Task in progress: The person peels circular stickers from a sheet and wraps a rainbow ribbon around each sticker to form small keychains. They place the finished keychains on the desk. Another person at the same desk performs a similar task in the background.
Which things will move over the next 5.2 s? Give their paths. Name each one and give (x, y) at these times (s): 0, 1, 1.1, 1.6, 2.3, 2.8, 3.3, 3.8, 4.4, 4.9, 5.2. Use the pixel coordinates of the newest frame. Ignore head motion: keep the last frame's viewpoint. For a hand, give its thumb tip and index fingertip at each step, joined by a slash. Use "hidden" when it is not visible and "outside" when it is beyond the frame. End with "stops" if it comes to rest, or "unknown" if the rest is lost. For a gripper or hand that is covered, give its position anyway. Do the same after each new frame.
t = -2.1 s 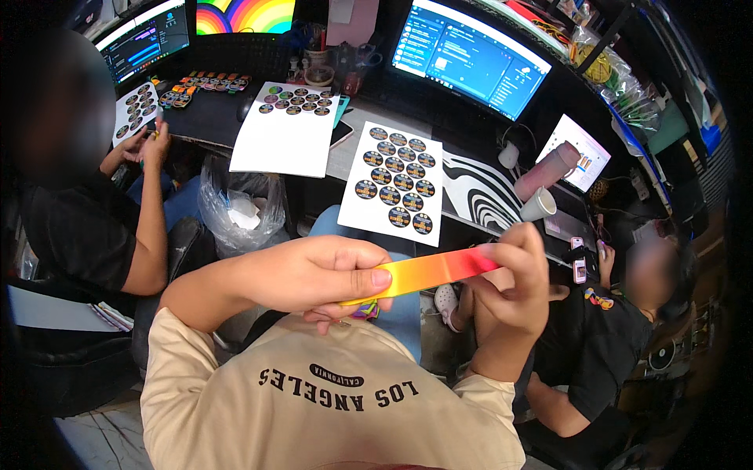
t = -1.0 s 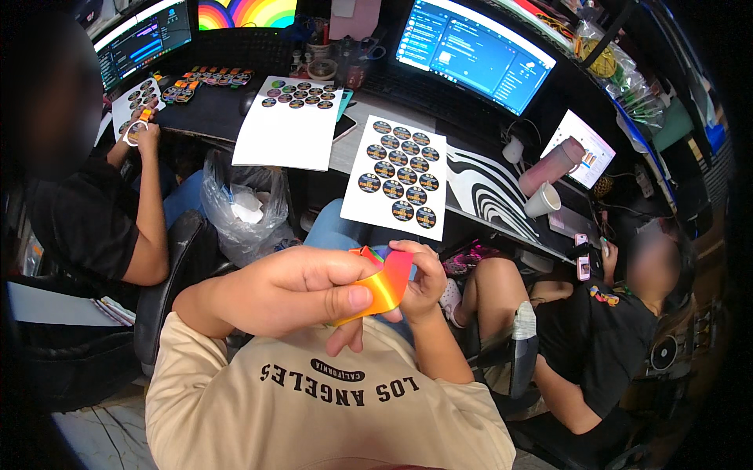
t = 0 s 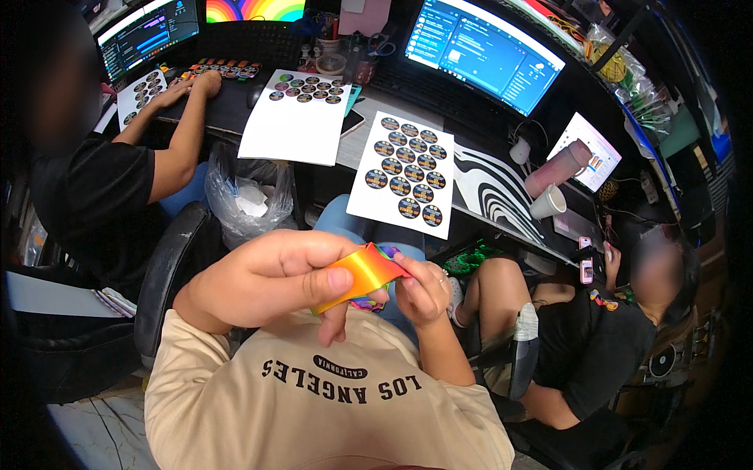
first medal with rainbow ribbon: (367, 273) (375, 281) (375, 276) (371, 277) (373, 259) (365, 270) (357, 272) (388, 280) (376, 296) (382, 256) (389, 248)
left hand: (351, 273)/(384, 294) (366, 288)/(382, 304) (368, 279)/(384, 296) (360, 291)/(375, 289) (397, 238)/(406, 206) (395, 232)/(401, 199) (383, 198)/(395, 155) (377, 268)/(410, 240) (382, 246)/(396, 265) (390, 252)/(398, 232) (382, 265)/(396, 237)
right hand: (399, 269)/(406, 272) (409, 271)/(410, 269) (410, 263)/(410, 261) (388, 273)/(385, 270) (370, 276)/(365, 264) (358, 280)/(362, 266) (369, 264)/(370, 261) (385, 262)/(369, 258) (415, 272)/(423, 277) (398, 256)/(410, 230) (404, 243)/(415, 222)

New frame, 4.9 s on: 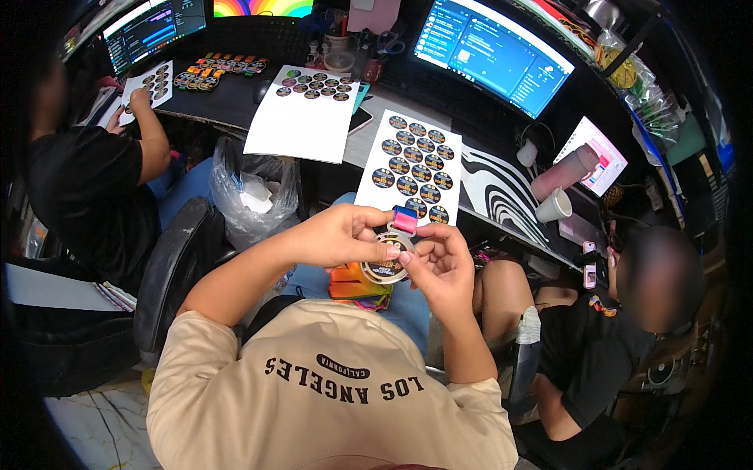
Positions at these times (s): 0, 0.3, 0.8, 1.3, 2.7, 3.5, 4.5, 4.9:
first medal with rainbow ribbon: (387, 257) (395, 249) (406, 228) (430, 202) (404, 116) stops
white sheet of round black stickers: (412, 170) (412, 170) (412, 170) (414, 165) (405, 195) (402, 203) (472, 186) (472, 187)
round black runner-up sticker: (415, 207) (415, 207) (413, 205) (412, 205) (407, 248) (398, 256) (474, 223) (475, 223)
bunch of rainbow-ribboned medals: (358, 286) (358, 286) (358, 286) (358, 286) (358, 286) (358, 286) (358, 286) (376, 245)
left hand: (396, 253)/(404, 233) (387, 266)/(402, 238) (394, 242)/(408, 216) (369, 211)/(347, 197) (363, 239)/(363, 225) (356, 252)/(356, 235) (429, 195)/(425, 191) (366, 249)/(365, 244)
right hand: (404, 258)/(416, 231) (410, 245)/(422, 223) (418, 227)/(435, 215) (441, 206)/(453, 201) (410, 116)/(417, 110) (416, 115)/(417, 114) (520, 212)/(520, 207) (399, 262)/(398, 254)

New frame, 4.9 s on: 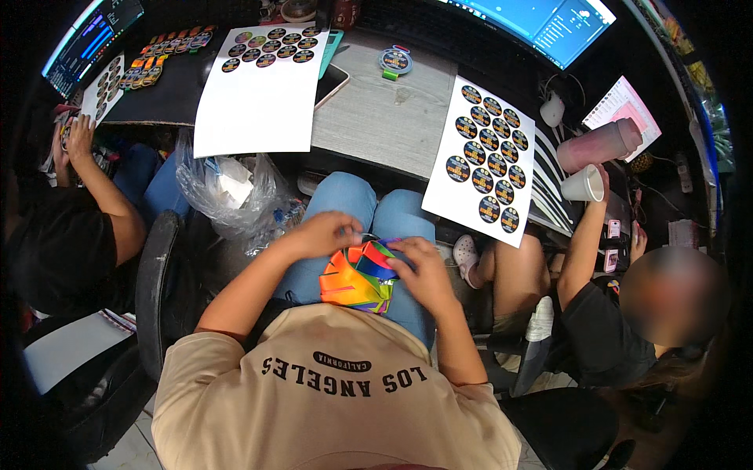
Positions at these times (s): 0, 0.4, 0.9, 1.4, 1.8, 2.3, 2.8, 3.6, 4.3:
second medal with rainbow ribbon: hidden hidden (376, 248) (377, 239) (451, 256) (460, 241) (464, 240) (458, 234) (446, 233)
bunch of rainbow-ribboned medals: (358, 277) (372, 287) (367, 282) stops
left hand: (357, 241)/(357, 232) (351, 311)/(362, 296) (339, 305)/(330, 296) (375, 220)/(389, 188) (465, 247)/(464, 236) (477, 219)/(479, 207) (479, 220)/(486, 205) (474, 209)/(482, 199) (474, 212)/(481, 202)
right hand: (396, 258)/(395, 248) (368, 241)/(371, 232) (401, 251)/(399, 248) (391, 258)/(386, 251) (516, 207)/(520, 200) (496, 210)/(502, 200) stops

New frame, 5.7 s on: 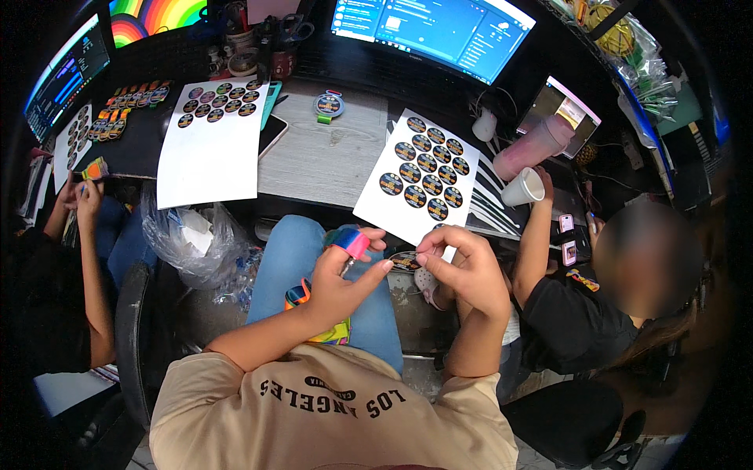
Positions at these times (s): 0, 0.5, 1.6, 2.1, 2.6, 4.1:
second medal with rainbow ribbon: (351, 256) (339, 244) (346, 260) stops
round black runner-up sticker: (405, 260) (385, 246) (347, 265) (345, 262) (346, 260) (341, 256)
left hand: (385, 267)/(377, 236) (365, 248)/(360, 227) (329, 215)/(377, 222) (330, 214)/(376, 222) (329, 215)/(378, 225) (325, 213)/(372, 219)
right hand: (424, 259)/(425, 249) (412, 259)/(420, 238) (370, 269)/(372, 261) (368, 266)/(368, 253) (369, 263)/(370, 253) (376, 256)/(392, 247)

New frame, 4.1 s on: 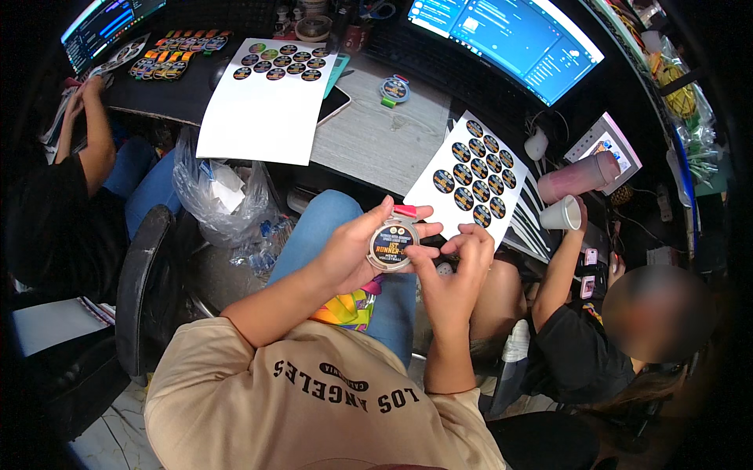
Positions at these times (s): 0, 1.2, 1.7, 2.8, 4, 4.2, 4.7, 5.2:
second medal with rainbow ribbon: (393, 243) (393, 245) (388, 269) (498, 305) (464, 271) (466, 268) (455, 257) (453, 259)
round black runner-up sticker: (392, 243) (393, 245) (388, 269) hidden hidden hidden hidden hidden
left hand: (385, 196)/(426, 212) (389, 195)/(430, 216) (376, 198)/(427, 246) (476, 318)/(476, 332) (456, 267)/(440, 312) (456, 265)/(439, 314) (457, 258)/(444, 302) (459, 261)/(451, 303)
right hand: (423, 250)/(440, 244) (377, 292)/(388, 259) (452, 225)/(390, 220) (628, 270)/(610, 275) (532, 266)/(539, 261) (538, 256)/(541, 244) (503, 246)/(513, 233) (486, 235)/(500, 226)

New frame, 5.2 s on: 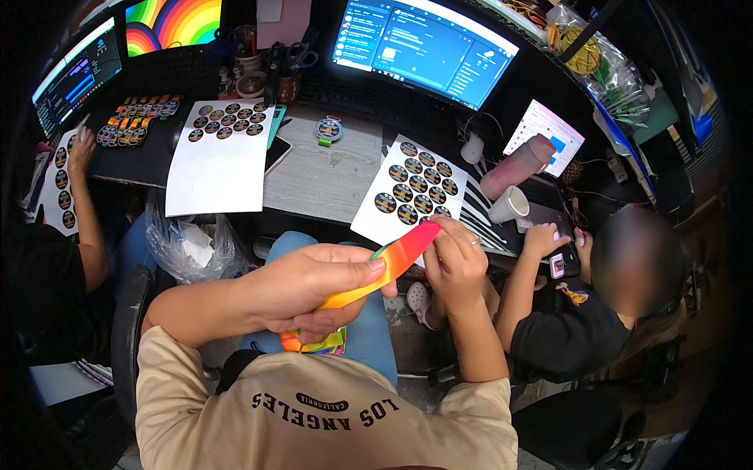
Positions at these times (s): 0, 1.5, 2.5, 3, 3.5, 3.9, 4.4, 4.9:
second medal with rainbow ribbon: (391, 263) (313, 296) (332, 275) (337, 273) (340, 262) (358, 295) (364, 299) (368, 249)
round black runner-up sticker: hidden hidden hidden hidden hidden hidden (365, 299) (368, 249)
left hand: (382, 258)/(388, 297) (390, 217)/(402, 246) (389, 212)/(409, 170) (384, 193)/(392, 153) (369, 224)/(398, 175) (349, 277)/(382, 268) (357, 296)/(381, 265) (359, 273)/(370, 230)
right hand: (424, 239)/(434, 228) (430, 229)/(429, 233) (349, 278)/(351, 271) (357, 265)/(360, 258) (360, 268)/(358, 259) (387, 254)/(393, 245) (403, 262)/(396, 255) (387, 246)/(397, 227)

